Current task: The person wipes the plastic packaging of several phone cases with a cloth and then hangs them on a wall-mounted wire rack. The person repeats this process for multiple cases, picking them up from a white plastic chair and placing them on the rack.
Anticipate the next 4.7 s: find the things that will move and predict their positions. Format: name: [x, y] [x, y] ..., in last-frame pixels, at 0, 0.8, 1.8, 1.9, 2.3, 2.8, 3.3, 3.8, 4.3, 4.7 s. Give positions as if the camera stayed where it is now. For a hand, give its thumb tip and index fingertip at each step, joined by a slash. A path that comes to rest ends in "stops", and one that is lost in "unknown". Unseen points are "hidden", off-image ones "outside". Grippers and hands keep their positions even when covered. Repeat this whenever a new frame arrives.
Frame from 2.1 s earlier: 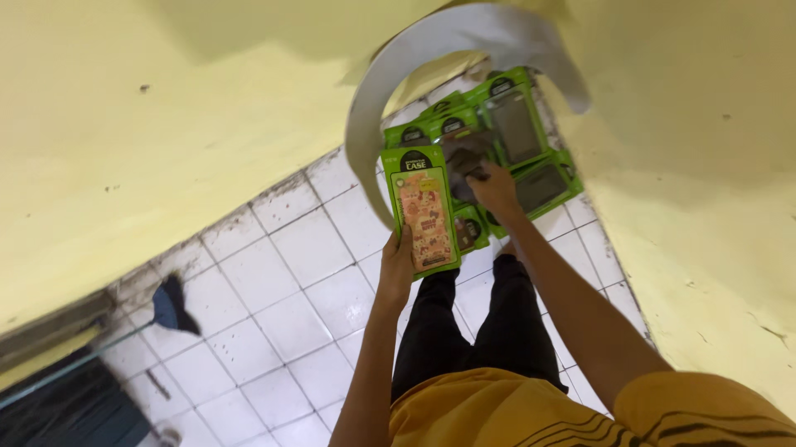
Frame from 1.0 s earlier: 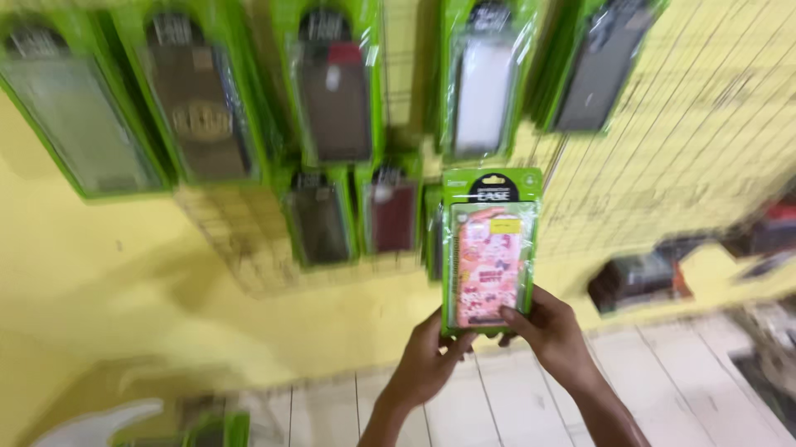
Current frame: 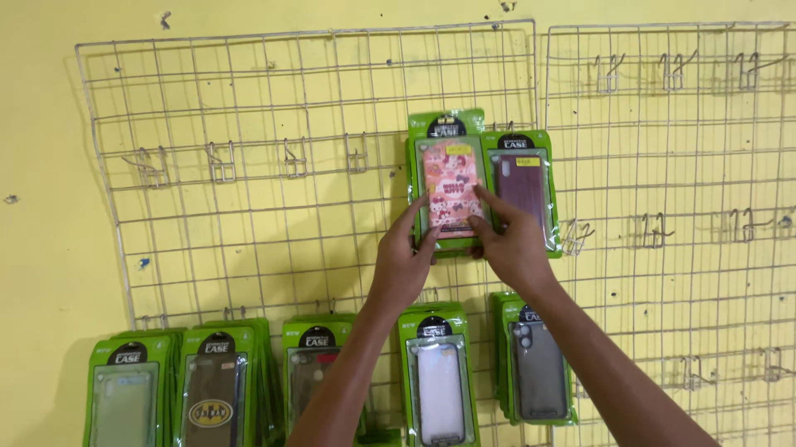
pink patterned phone case in green packaging: [449, 180] [446, 201] hidden hidden hidden hidden hidden hidden hidden hidden
left hand: [439, 231]/[428, 196] [425, 292]/[418, 254] outside outside outside outside outside outside outside outside
right hand: [470, 221]/[475, 188] [439, 303]/[466, 254] outside outside outside outside outside outside outside outside

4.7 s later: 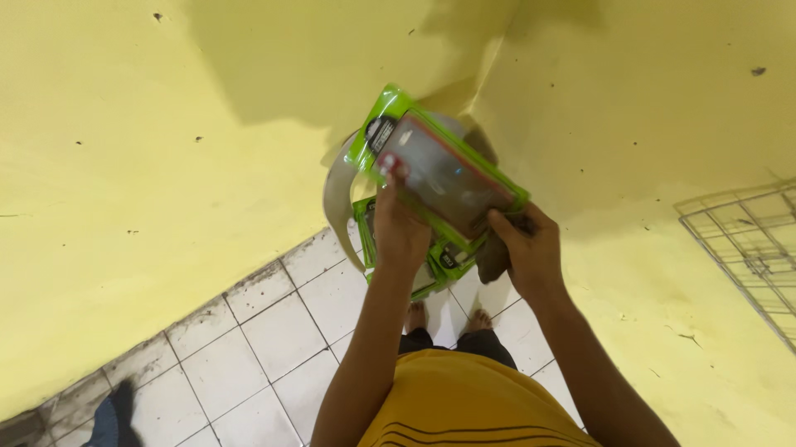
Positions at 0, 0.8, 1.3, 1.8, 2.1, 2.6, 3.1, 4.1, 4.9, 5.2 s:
brown wiping cloth: [495, 248] [436, 175] [480, 232] [414, 210] [409, 211] [403, 212] stops
red-edged translucent phone case in green packaging: [435, 171] [440, 165] [366, 187] [380, 244] [405, 236] [609, 297] outside hidden hidden hidden
left hand: [383, 173]/[402, 155] [399, 177]/[430, 164] [327, 197]/[351, 179] [347, 239]/[368, 230] [378, 224]/[398, 223] [601, 256]/[614, 266] outside unknown
right hand: [491, 216]/[490, 207] [441, 243]/[424, 206] [485, 220]/[481, 207] [425, 207]/[424, 199] [449, 211]/[447, 208] [603, 341]/[594, 335] outside unknown

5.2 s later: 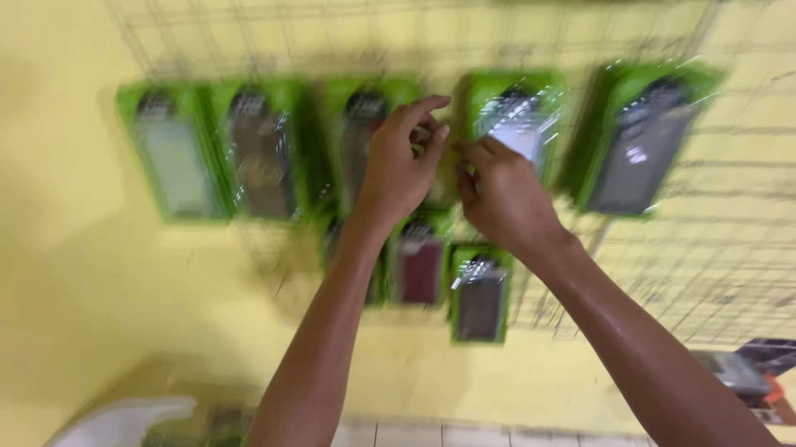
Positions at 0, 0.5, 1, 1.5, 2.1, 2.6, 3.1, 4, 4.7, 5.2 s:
left hand: [444, 136]/[447, 105] outside outside outside outside outside outside outside outside outside
right hand: [461, 175]/[454, 151] [269, 390]/[265, 388] outside outside outside outside outside outside outside outside

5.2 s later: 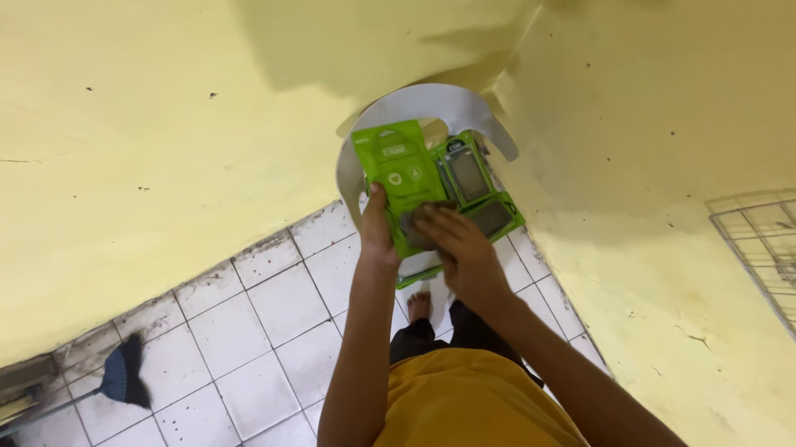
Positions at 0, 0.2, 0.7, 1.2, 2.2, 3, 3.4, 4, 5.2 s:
brown wiping cloth: [425, 223] [455, 184] [427, 214] [424, 192] stops
black Batman phone case in green packaging: [405, 186] [402, 190] [380, 250] [476, 227] outside hidden hidden hidden hidden
left hand: [374, 179]/[401, 168] [368, 189]/[397, 184] [351, 246]/[370, 240] [454, 219]/[468, 220] outside unknown
right hand: [440, 244]/[418, 216] [461, 188]/[450, 169] [436, 208]/[439, 194] [504, 234]/[500, 224] outside unknown

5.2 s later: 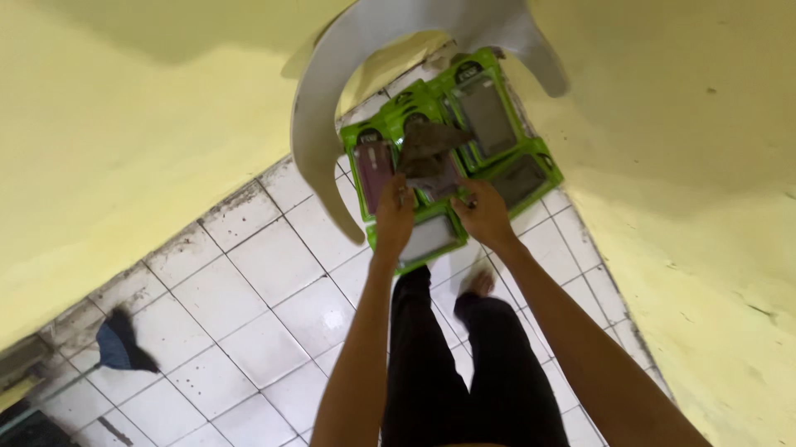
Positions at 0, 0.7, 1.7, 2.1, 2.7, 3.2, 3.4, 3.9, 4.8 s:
brown wiping cloth: [429, 149] [432, 155] [441, 155] [450, 149] [513, 189] [448, 309] [498, 357] [584, 413] outside
red-edged phone case with yellow sticker in green packaging: [425, 147] [425, 147] [419, 154] [420, 170] [456, 219] [399, 205] [400, 226] [447, 166] [501, 270]
left hand: [413, 194]/[403, 175] [427, 174]/[424, 163] [407, 158]/[394, 159] [401, 177]/[388, 163] [451, 227]/[463, 183] [332, 199]/[398, 175] [330, 221]/[380, 180] [377, 113]/[453, 95] [483, 283]/[450, 214]
right hand: [454, 200]/[461, 178] [435, 146]/[440, 137] [455, 161]/[456, 144] [464, 162]/[456, 129] [477, 236]/[482, 186] [446, 321]/[442, 289] [506, 279]/[515, 255] [473, 305]/[471, 251] [607, 320]/[584, 286]

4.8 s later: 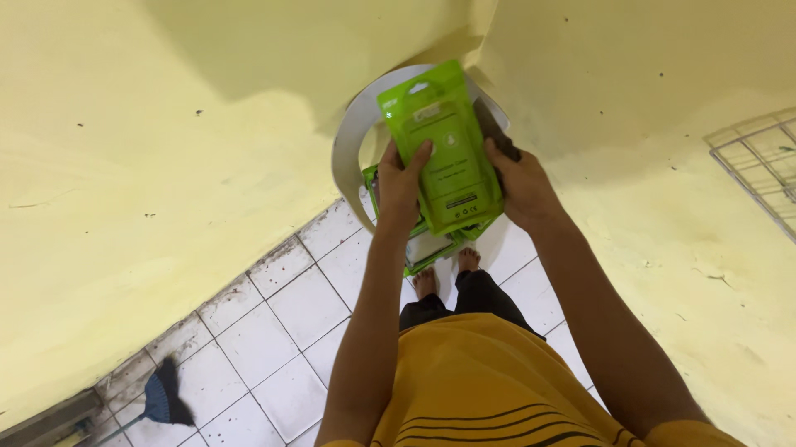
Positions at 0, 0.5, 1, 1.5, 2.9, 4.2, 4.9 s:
brown wiping cloth: [495, 130] [395, 103] [410, 173] [401, 146] [621, 304] hidden hidden
red-edged phone case with yellow sticker in green packaging: [442, 151] [416, 147] [350, 181] [385, 229] outside hidden hidden
left hand: [426, 146]/[405, 123] [380, 135]/[399, 118] [317, 165]/[324, 153] [360, 212]/[370, 206] outside unknown
right hand: [493, 143]/[483, 140] [395, 163]/[382, 120] [432, 201]/[427, 199] [421, 176]/[426, 159] outside unknown

